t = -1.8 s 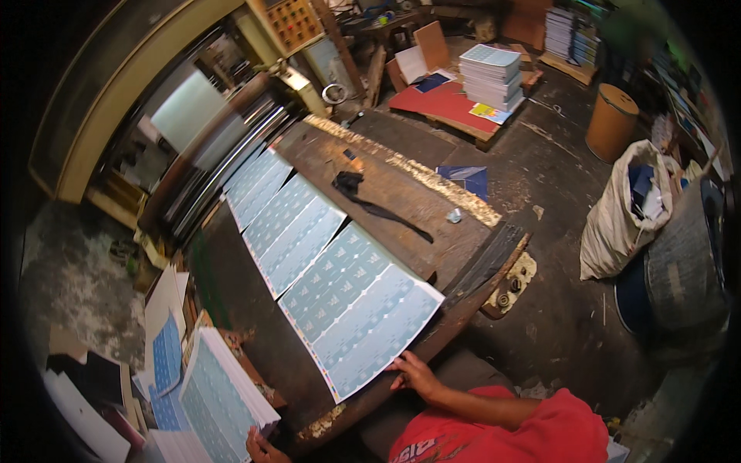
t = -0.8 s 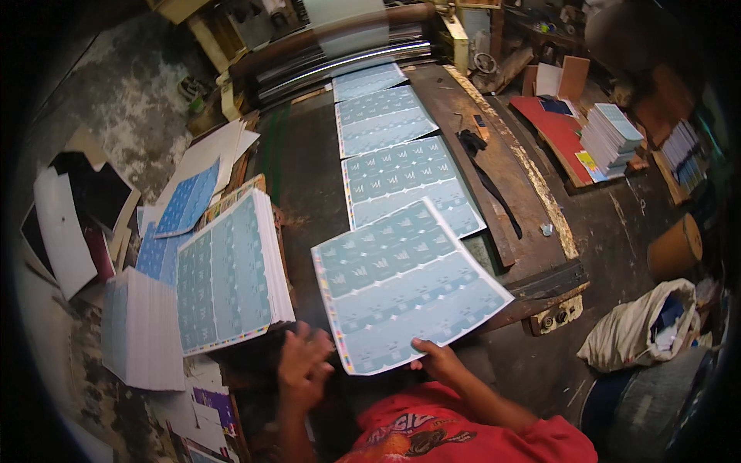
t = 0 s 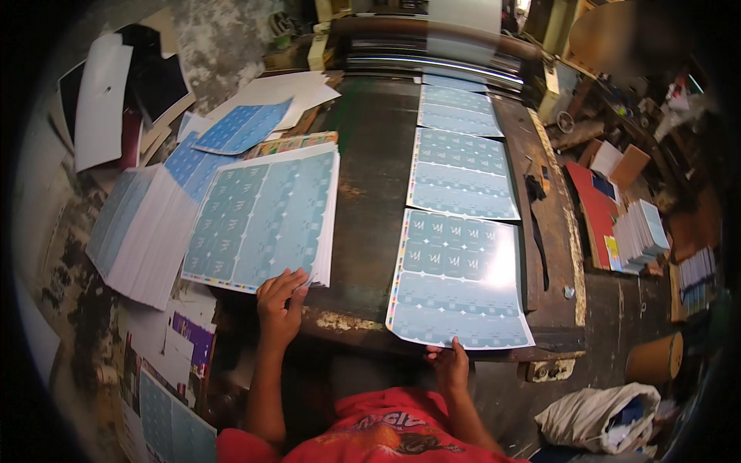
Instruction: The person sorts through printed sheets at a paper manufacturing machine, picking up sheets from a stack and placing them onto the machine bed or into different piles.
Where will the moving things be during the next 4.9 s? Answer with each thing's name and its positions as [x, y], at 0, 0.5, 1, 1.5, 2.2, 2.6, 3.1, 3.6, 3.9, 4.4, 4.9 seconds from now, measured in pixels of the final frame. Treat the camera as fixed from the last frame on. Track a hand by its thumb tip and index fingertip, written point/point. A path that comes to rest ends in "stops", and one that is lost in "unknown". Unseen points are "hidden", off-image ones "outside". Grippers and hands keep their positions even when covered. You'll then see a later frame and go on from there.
blue patterned printed sheet: [457, 278] [458, 195] stops
blue patterned printed sheet: [261, 218] [292, 222] [441, 302] [454, 316] [409, 291] [445, 113] stops
blue patterned printed sheet: hidden hidden [274, 218] [274, 218] [242, 235] [226, 244] [374, 319] [456, 311] [465, 306] [448, 269] [440, 174]
blue patterned printed sheet: hidden hidden hidden hidden hidden hidden [260, 218] [260, 218] [260, 218] [256, 214] [411, 277]
left hand: [304, 288]/[304, 277] [293, 292]/[305, 296] [330, 313]/[323, 290] [304, 291]/[299, 288] [320, 283]/[305, 270] [312, 280]/[309, 274] [408, 378]/[406, 367] [318, 281]/[308, 259] [313, 278]/[304, 267] [277, 262]/[282, 255] [382, 372]/[383, 364]
right hand: [456, 340]/[442, 337] [459, 339]/[456, 327] [438, 359]/[431, 356] [447, 387]/[434, 390] [478, 343]/[463, 340] [485, 336]/[482, 325] [472, 338]/[454, 325] [449, 382]/[434, 383] [449, 373]/[433, 373] [465, 342]/[459, 334] [456, 341]/[450, 331]

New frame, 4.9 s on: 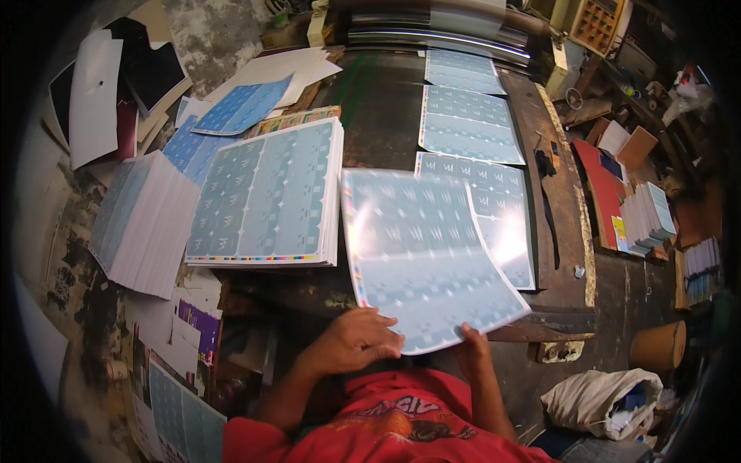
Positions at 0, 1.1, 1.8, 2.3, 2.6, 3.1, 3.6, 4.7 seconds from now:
blue patterned printed sheet: [423, 257] [468, 279] [461, 65] stops
blue patterned printed sheet: [262, 194] [262, 194] [266, 196] [408, 237] [453, 287] [470, 290] [467, 109] [467, 109]
blue patterned printed sheet: hidden hidden hidden [270, 195] [270, 195] [270, 195] [248, 203] [433, 293]
left hand: [394, 356]/[395, 348] [306, 249]/[309, 242] [296, 244]/[298, 239] [384, 338]/[383, 333] [354, 289]/[345, 258] [316, 265]/[307, 243] [312, 248]/[310, 236] [91, 279]/[98, 282]
right hand: [467, 322]/[461, 312] [475, 342]/[455, 343] [491, 327]/[491, 314] [470, 330]/[455, 311] [454, 352]/[444, 350] [459, 363]/[442, 364] [485, 322]/[468, 319] [476, 336]/[468, 332]

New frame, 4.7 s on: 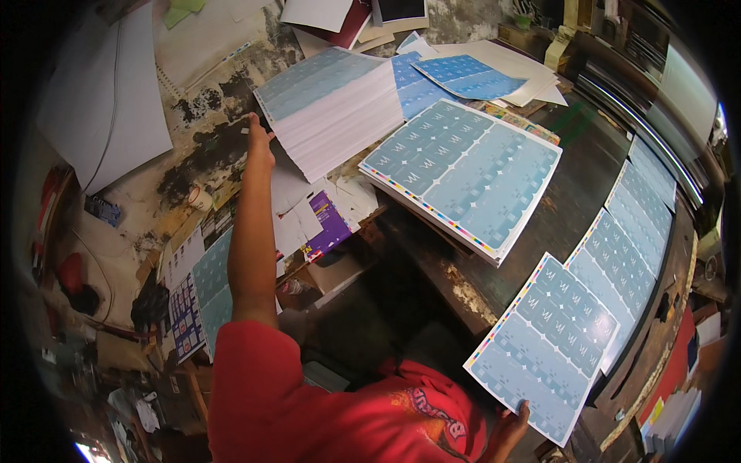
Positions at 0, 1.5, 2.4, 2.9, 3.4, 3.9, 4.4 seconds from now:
blue patterned printed sheet: [544, 345] [711, 199] stops
bundle of blue printed sheets: [315, 81] [346, 82] [429, 130] [485, 163] [484, 169] hidden hidden
blue patterned printed sheet: hidden hidden hidden hidden [511, 162] [610, 299] [620, 289]
left hand: [251, 113]/[253, 120] [334, 113]/[331, 117] [367, 172]/[368, 164] [426, 204]/[411, 216] [489, 261]/[497, 237] [488, 258]/[498, 227] [477, 218]/[479, 216]
right hand: [527, 404]/[523, 396] [575, 369]/[567, 357] [487, 178]/[478, 177] [522, 205]/[529, 207] [566, 311]/[556, 303] [566, 333]/[556, 331] [585, 326]/[573, 322]

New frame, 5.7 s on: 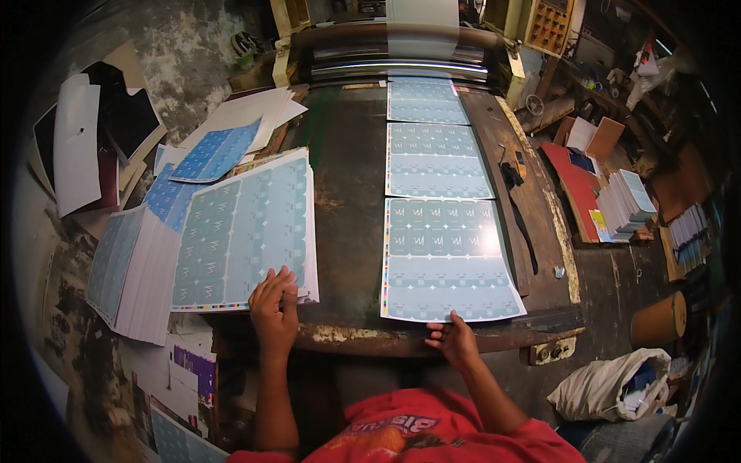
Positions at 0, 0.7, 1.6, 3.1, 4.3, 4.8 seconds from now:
blue patterned printed sheet: [446, 258] [412, 109] stops
blue patterned printed sheet: [241, 235] [257, 236] [443, 293] [365, 157] stops
blue patterned printed sheet: hidden hidden [239, 238] [444, 322] [419, 252] [419, 252]
blue patterned printed sheet: hidden hidden hidden [245, 236] [226, 238] [236, 243]
left hand: [295, 287]/[291, 276] [301, 298]/[301, 287] [296, 295]/[284, 275] [305, 299]/[287, 274] [282, 280]/[271, 270] [294, 285]/[287, 280]
right hand: [454, 311]/[438, 318] [451, 276]/[444, 276] [454, 351]/[437, 357] [459, 381]/[445, 385] [430, 286]/[418, 275] [245, 159]/[251, 149]

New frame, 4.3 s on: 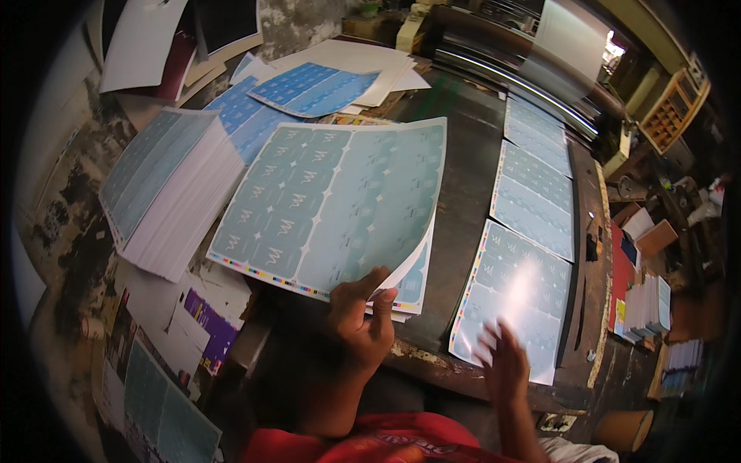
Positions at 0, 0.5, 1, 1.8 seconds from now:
blue patterned printed sheet: [330, 208] [324, 210] [328, 215] [492, 275]
left hand: [390, 289]/[380, 272] [398, 297]/[388, 286] [392, 311]/[397, 291] [427, 361]/[426, 318]
right hand: [517, 338]/[500, 317] [371, 114]/[375, 104] [456, 242]/[463, 223] [493, 339]/[477, 337]

